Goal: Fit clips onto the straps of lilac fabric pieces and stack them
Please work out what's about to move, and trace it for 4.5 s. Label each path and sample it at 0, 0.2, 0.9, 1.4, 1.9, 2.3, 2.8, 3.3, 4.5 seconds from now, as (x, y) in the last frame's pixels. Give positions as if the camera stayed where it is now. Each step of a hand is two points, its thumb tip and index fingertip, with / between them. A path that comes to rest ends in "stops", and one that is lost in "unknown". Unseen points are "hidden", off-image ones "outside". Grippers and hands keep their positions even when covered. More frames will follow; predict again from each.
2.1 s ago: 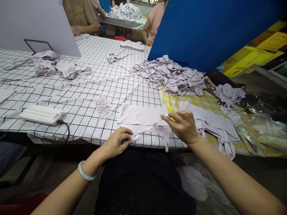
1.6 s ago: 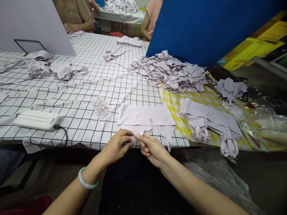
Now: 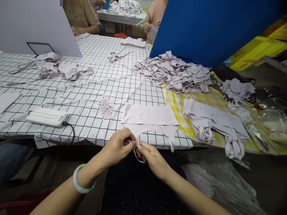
lilac fabric piece with straps: (150, 118) (149, 117) (150, 116) (150, 116) (150, 117) (150, 118) (142, 119) (208, 130) (203, 120)
left hand: (136, 143)/(135, 146) (138, 131)/(143, 129) (136, 119)/(137, 121) (136, 119)/(137, 121) (136, 118)/(139, 118) (132, 120)/(136, 112) (126, 106)/(125, 106) (182, 107)/(176, 106) (202, 109)/(201, 101)
right hand: (137, 144)/(137, 155) (141, 133)/(142, 141) (141, 120)/(140, 121) (141, 119)/(140, 121) (142, 121)/(138, 128) (152, 145)/(149, 146) (167, 109)/(168, 109) outside (229, 118)/(227, 110)

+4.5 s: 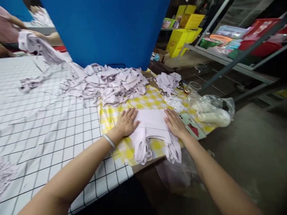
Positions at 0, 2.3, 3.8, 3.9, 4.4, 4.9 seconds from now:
lilac fabric piece with straps: (152, 124) (164, 121) stops
lilac fabric piece with straps: hidden hidden (25, 144) (50, 165) (63, 178) (61, 190)
heap of loose lilac fabric pieces: (107, 84) (46, 96) (37, 106) stops
left hand: (139, 121)/(138, 111) (13, 89)/(4, 89) (1, 147)/(28, 132) (19, 164)/(32, 149) (50, 197)/(60, 192) (3, 195)/(15, 185)
right hand: (164, 119)/(163, 111) (87, 70)/(95, 72) outside/(24, 111) (59, 132)/(65, 121) (84, 200)/(78, 207) (94, 140)/(99, 131)

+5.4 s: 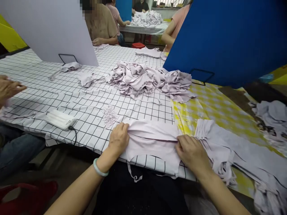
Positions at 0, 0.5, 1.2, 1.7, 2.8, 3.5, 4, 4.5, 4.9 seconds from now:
lilac fabric piece with straps: (152, 140) (152, 140) (152, 135) (151, 135) (149, 134) (152, 133) (152, 132) (155, 136) (154, 134)
left hand: (123, 133)/(128, 129) (129, 124)/(132, 125) (131, 119)/(136, 116) (122, 130)/(123, 131) (127, 114)/(127, 114) (136, 126)/(138, 115) (167, 156)/(178, 159) (177, 169)/(180, 172) (174, 169)/(179, 173)
right hand: (180, 143)/(176, 142) (175, 134)/(179, 132) (176, 132)/(180, 125) (168, 184)/(167, 181) (176, 130)/(180, 129) (171, 130)/(174, 121) (168, 177)/(163, 171) outside (227, 152)/(213, 148)

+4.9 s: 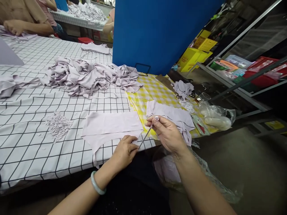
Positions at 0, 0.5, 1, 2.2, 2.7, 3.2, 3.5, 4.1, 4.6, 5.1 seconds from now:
lilac fabric piece with straps: (112, 127) (113, 128) (113, 126) (112, 123) (115, 127) (115, 131) (107, 133) (99, 132) (104, 133) (111, 127)
left hand: (137, 149)/(140, 150) (132, 144)/(131, 146) (123, 132)/(127, 131) (122, 124)/(127, 124) (129, 127)/(132, 118) (90, 159)/(99, 155) (98, 157)/(99, 159) (96, 158)/(97, 161) (91, 143)/(97, 141) (100, 132)/(102, 133)
right hand: (153, 119)/(148, 120) (132, 144)/(135, 154) (130, 134)/(130, 137) (127, 127)/(127, 131) (134, 152)/(134, 152) (102, 181)/(102, 182) (119, 157)/(121, 157) (93, 117)/(98, 120) (94, 150)/(101, 151) (102, 133)/(103, 136)

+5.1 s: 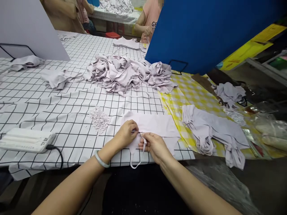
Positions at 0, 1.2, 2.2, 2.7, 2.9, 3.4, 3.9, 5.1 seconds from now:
lilac fabric piece with straps: (150, 128) (150, 127) (148, 129) (146, 130) (147, 131) (145, 129) (210, 146) (206, 123)
left hand: (136, 131)/(139, 133) (138, 130)/(139, 133) (127, 116)/(125, 114) (123, 117)/(130, 115) (125, 119)/(123, 116) (122, 114)/(126, 111) (195, 136)/(187, 130) (210, 115)/(209, 109)
right hand: (141, 133)/(143, 136) (141, 130)/(143, 133) (172, 120)/(175, 120) (169, 120)/(170, 119) (169, 120)/(169, 118) (167, 117)/(171, 118) outside (234, 120)/(232, 112)

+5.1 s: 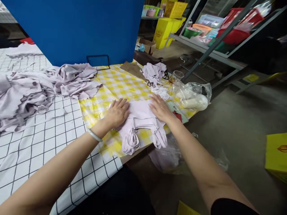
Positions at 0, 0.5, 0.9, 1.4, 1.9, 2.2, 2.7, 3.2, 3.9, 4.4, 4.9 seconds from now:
lilac fabric piece with straps: (141, 113) (133, 117) (138, 118) (139, 120) stops
lilac fabric piece with straps: hidden hidden hidden hidden (27, 111) outside outside outside outside (27, 210) hidden
left hand: (128, 112)/(129, 105) (139, 152)/(135, 145) (128, 157)/(128, 158) (53, 160)/(56, 148) (16, 160)/(15, 143) outside outside outside (23, 191)/(26, 193) outside unknown
right hand: (151, 105)/(150, 97) (139, 108)/(136, 101) (125, 116)/(123, 108) (83, 114)/(85, 114) (23, 112)/(28, 112) outside outside (68, 194)/(69, 186) (40, 166)/(48, 160) outside unknown

